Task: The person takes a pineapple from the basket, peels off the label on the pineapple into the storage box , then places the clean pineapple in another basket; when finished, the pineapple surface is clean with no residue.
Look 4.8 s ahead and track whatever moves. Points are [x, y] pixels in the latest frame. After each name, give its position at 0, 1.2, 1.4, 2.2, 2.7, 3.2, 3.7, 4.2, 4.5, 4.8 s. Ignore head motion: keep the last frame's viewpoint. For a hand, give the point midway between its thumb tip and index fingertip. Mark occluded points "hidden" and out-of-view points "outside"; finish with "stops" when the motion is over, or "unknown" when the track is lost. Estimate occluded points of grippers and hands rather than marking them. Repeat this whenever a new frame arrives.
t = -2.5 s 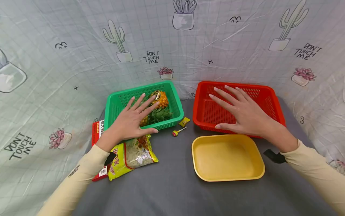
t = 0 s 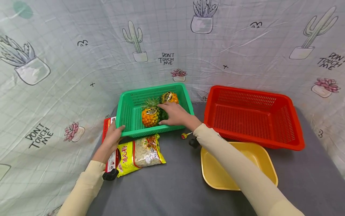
small pineapple: [154, 116] [155, 117] [155, 117] [155, 118] [154, 116] [154, 114] [154, 112] [155, 112] [155, 116] [155, 125]
round black and gold label: [151, 111] [151, 111] [151, 111] [152, 113] [151, 111] [151, 109] [151, 107] [151, 107] [150, 110] [149, 118]
right hand: [157, 115] [156, 117] [156, 117] [156, 117] [156, 116] [156, 113] [156, 112] [156, 111] [156, 115] [156, 122]

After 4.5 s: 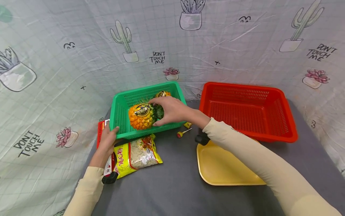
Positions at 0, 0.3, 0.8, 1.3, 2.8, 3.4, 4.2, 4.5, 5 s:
small pineapple: [145, 116] [145, 124] [146, 141] [156, 153] [171, 165] stops
round black and gold label: [142, 110] [141, 118] [143, 136] [153, 149] [168, 162] stops
left hand: [114, 122] [115, 122] [114, 123] [114, 122] [113, 122] [121, 127] [151, 149] [159, 156] [165, 163]
right hand: [149, 114] [149, 122] [151, 137] [160, 149] [173, 161] stops

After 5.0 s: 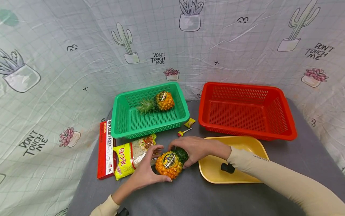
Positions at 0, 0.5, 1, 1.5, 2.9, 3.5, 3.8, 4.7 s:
round black and gold label: [169, 160] [169, 160] [169, 160] [168, 161] [170, 162] [176, 147] [184, 132] [215, 102]
right hand: [174, 160] [176, 157] [171, 154] [167, 158] [171, 158] [180, 145] [188, 131] [218, 101]

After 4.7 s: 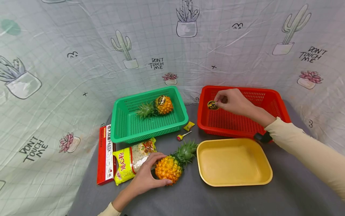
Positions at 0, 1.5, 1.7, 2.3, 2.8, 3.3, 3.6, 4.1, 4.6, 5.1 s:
round black and gold label: [213, 105] [219, 107] [219, 111] [219, 111] [216, 107] [211, 121] [210, 142] [210, 161] [211, 165] [212, 166]
right hand: [216, 104] [223, 105] [223, 109] [223, 109] [220, 104] [215, 119] [214, 140] [213, 157] [213, 160] [213, 163]

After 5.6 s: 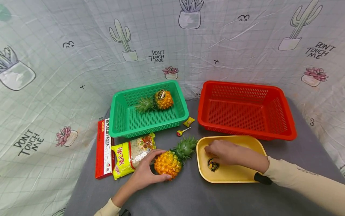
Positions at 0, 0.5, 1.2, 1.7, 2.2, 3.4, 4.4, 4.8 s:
left hand: [167, 163] [167, 163] [167, 163] [167, 163] [165, 162] [108, 119] [116, 125] [116, 126]
right hand: [211, 159] [196, 153] [168, 161] [170, 163] stops

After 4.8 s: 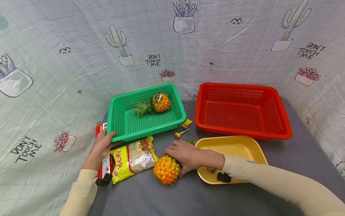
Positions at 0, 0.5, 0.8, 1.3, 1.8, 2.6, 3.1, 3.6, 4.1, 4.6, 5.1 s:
small pineapple: [170, 167] [167, 167] [166, 162] [172, 149] [188, 132] [214, 108] [224, 99] [226, 99] [224, 105] stops
right hand: [170, 167] [167, 166] [165, 162] [172, 150] [188, 134] [214, 110] [224, 103] [227, 102] [225, 107] stops

